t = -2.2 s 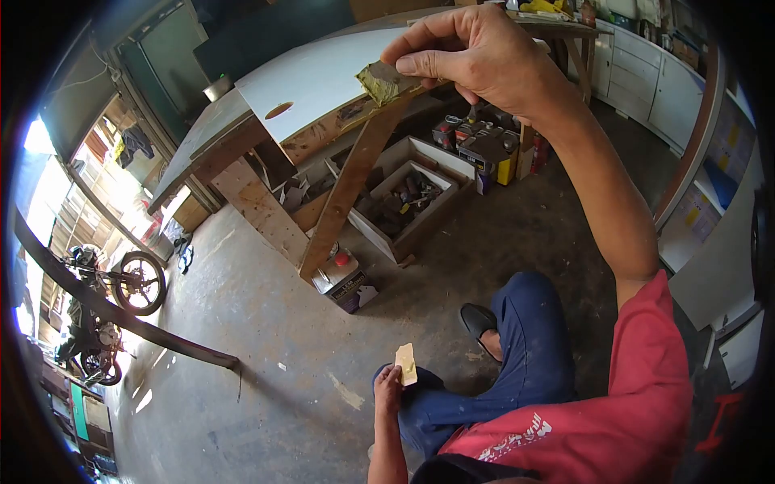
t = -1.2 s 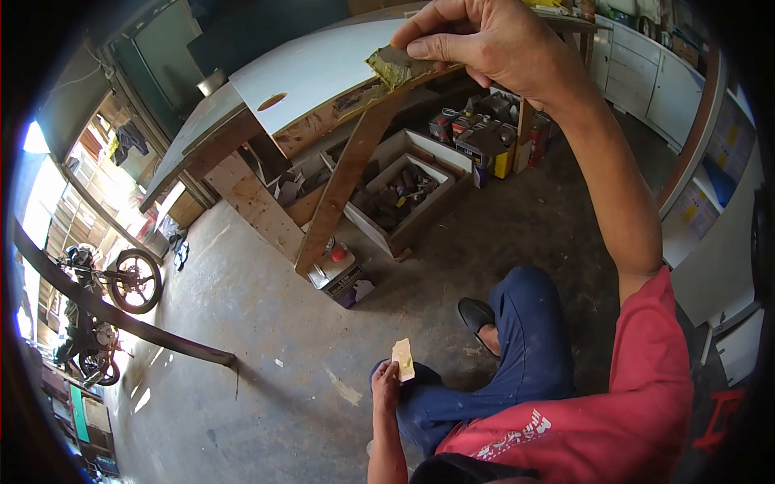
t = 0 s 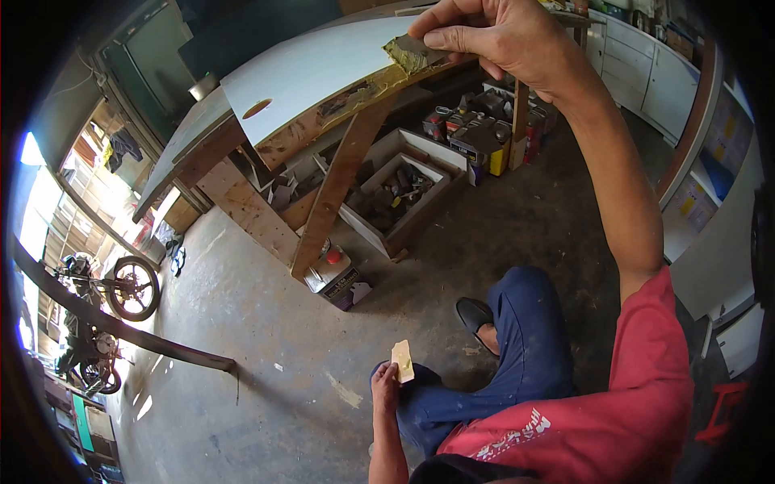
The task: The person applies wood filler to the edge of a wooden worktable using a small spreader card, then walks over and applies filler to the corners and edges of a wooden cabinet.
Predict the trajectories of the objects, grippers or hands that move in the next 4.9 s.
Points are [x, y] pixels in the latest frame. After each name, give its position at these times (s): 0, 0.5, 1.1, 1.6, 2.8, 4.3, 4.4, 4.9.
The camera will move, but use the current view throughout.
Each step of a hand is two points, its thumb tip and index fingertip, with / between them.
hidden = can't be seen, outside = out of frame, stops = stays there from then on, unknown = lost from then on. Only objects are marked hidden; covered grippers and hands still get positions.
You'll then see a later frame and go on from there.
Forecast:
small filler spreader card: [412, 52] [453, 28] [382, 74] [401, 62] [409, 59] [452, 244] [439, 255] [488, 128]
cardboard piece with yellow filler: [402, 362] [403, 361] [403, 363] [402, 362] [403, 361] [394, 271] [406, 266] [359, 314]
left hand: [393, 363]/[397, 363] [393, 362]/[397, 363] [393, 363]/[397, 363] [393, 363]/[397, 363] [394, 362]/[398, 362] [374, 277]/[382, 267] [382, 274]/[391, 262] [341, 316]/[342, 306]
right hand: [433, 37]/[422, 33] [471, 20]/[459, 17] [409, 46]/[395, 47] [424, 39]/[411, 38] [432, 37]/[420, 37] [472, 260]/[476, 241] [460, 274]/[461, 261] [499, 163]/[511, 142]

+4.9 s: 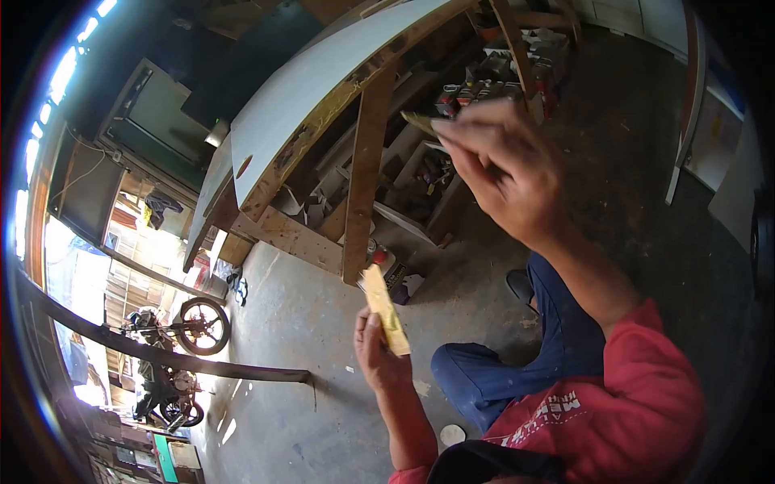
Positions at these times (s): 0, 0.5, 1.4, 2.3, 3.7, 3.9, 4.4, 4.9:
small filler spreader card: [421, 123] [392, 80] [353, 114] [312, 177] [325, 152] [316, 171] [305, 195] [321, 176]
cardboard piece with yellow filler: [385, 311] [413, 345] [411, 350] [406, 359] stops
left hand: [368, 316]/[369, 306] [400, 349]/[404, 345] [400, 355]/[404, 349] [395, 364]/[399, 359] stops
right hand: [450, 150]/[442, 131] [410, 95]/[408, 80] [374, 137]/[370, 127] [326, 201]/[315, 182] [343, 175]/[333, 170] [330, 197]/[317, 192] [329, 202]/[318, 200] [340, 195]/[335, 191]

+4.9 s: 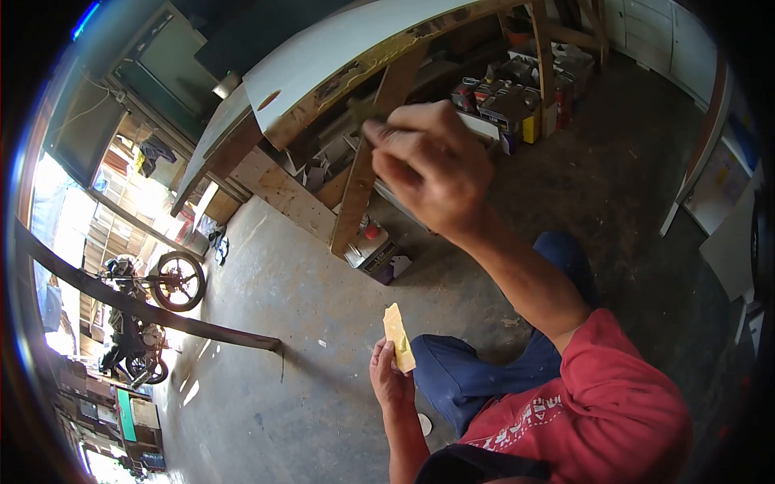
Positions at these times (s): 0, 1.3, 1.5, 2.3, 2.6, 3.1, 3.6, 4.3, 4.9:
small filler spreader card: [363, 116] [425, 54] [392, 92] [377, 95] [368, 93] [339, 127] [323, 155] [343, 122] [339, 127]
right hand: [376, 141]/[378, 132] [428, 81]/[434, 72] [402, 110]/[407, 107] [384, 117]/[394, 115] [374, 120]/[378, 112] [347, 156]/[348, 151] [335, 172]/[337, 173] [347, 152]/[345, 148] [347, 147]/[345, 148]

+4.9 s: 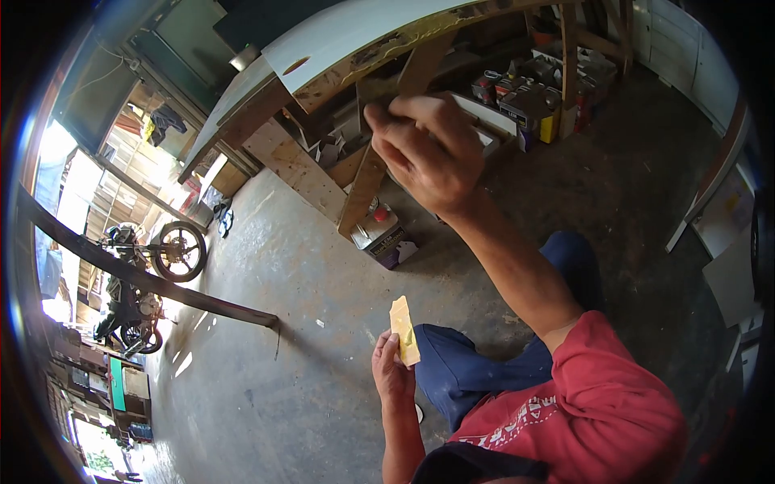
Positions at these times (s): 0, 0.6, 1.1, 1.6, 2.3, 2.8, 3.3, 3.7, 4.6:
small filler spreader card: [373, 97] [373, 96] [349, 164] [399, 282] [408, 280] [404, 294] [445, 183] [450, 61] [432, 81]
cardboard piece with yellow filler: [404, 332] [402, 334] [382, 315] [361, 281] [373, 283] [378, 284] [355, 298] [420, 328] [433, 334]
left hand: [393, 335]/[397, 330] [391, 336]/[394, 331] [370, 320]/[375, 313] [344, 293]/[352, 278] [352, 291]/[354, 283] [359, 290]/[360, 283] [341, 309]/[346, 304] [408, 332]/[410, 333] [424, 335]/[425, 336]
right hand: [379, 119]/[379, 118] [373, 125]/[381, 126] [365, 179]/[361, 167] [425, 289]/[412, 287] [437, 283]/[415, 282] [440, 299]/[416, 291] [462, 208]/[460, 203] [458, 82]/[469, 74] [445, 100]/[456, 92]

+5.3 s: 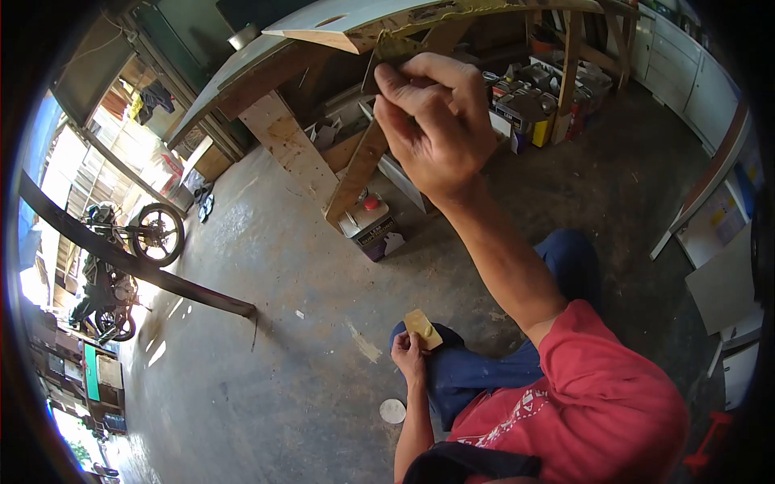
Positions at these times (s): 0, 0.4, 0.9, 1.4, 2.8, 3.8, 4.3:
small filler spreader card: [387, 58] [423, 44] [393, 49] [407, 47] [393, 62] [428, 50] [421, 62]
right hand: [383, 84]/[395, 90] [420, 69]/[421, 62] [397, 72]/[395, 68] [411, 78]/[416, 70] [388, 91]/[401, 93] [420, 79]/[434, 78] [423, 86]/[439, 88]

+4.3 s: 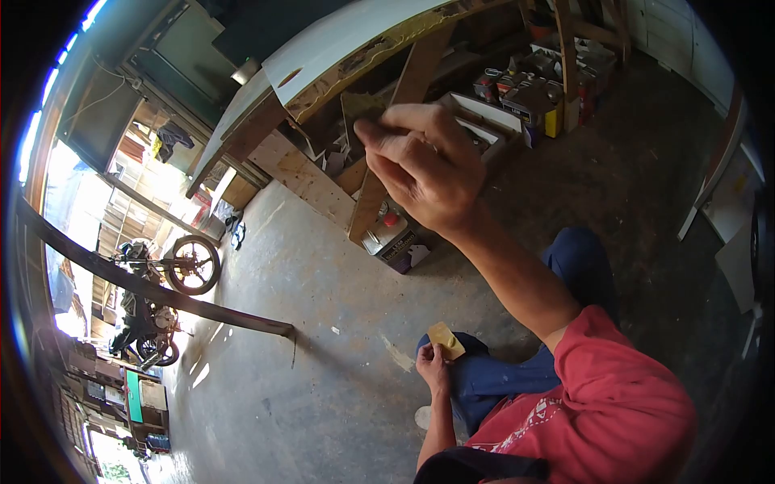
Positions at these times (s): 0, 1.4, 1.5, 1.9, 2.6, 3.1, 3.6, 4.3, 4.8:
small filler spreader card: [360, 115] [415, 49] [411, 71] [426, 62] [393, 76] [340, 215] [549, 239] [523, 265] [527, 258]
cardboard piece with yellow filler: [444, 341] [446, 341] [447, 341] [447, 341] [446, 339] [448, 338] [473, 320] [448, 311] [455, 320]
left hand: [436, 343]/[438, 344] [436, 343]/[438, 344] [437, 342]/[438, 343] [438, 341]/[440, 342] [437, 340]/[439, 341] [438, 338]/[439, 338] [462, 321]/[465, 321] [438, 317]/[441, 315] [442, 326]/[445, 320]
right hand: [369, 135]/[379, 137] [412, 71]/[413, 68] [407, 98]/[408, 90] [421, 87]/[425, 80] [390, 103]/[403, 105] [357, 237]/[350, 226] [565, 248]/[566, 245] [533, 263]/[531, 258] [532, 255]/[531, 252]

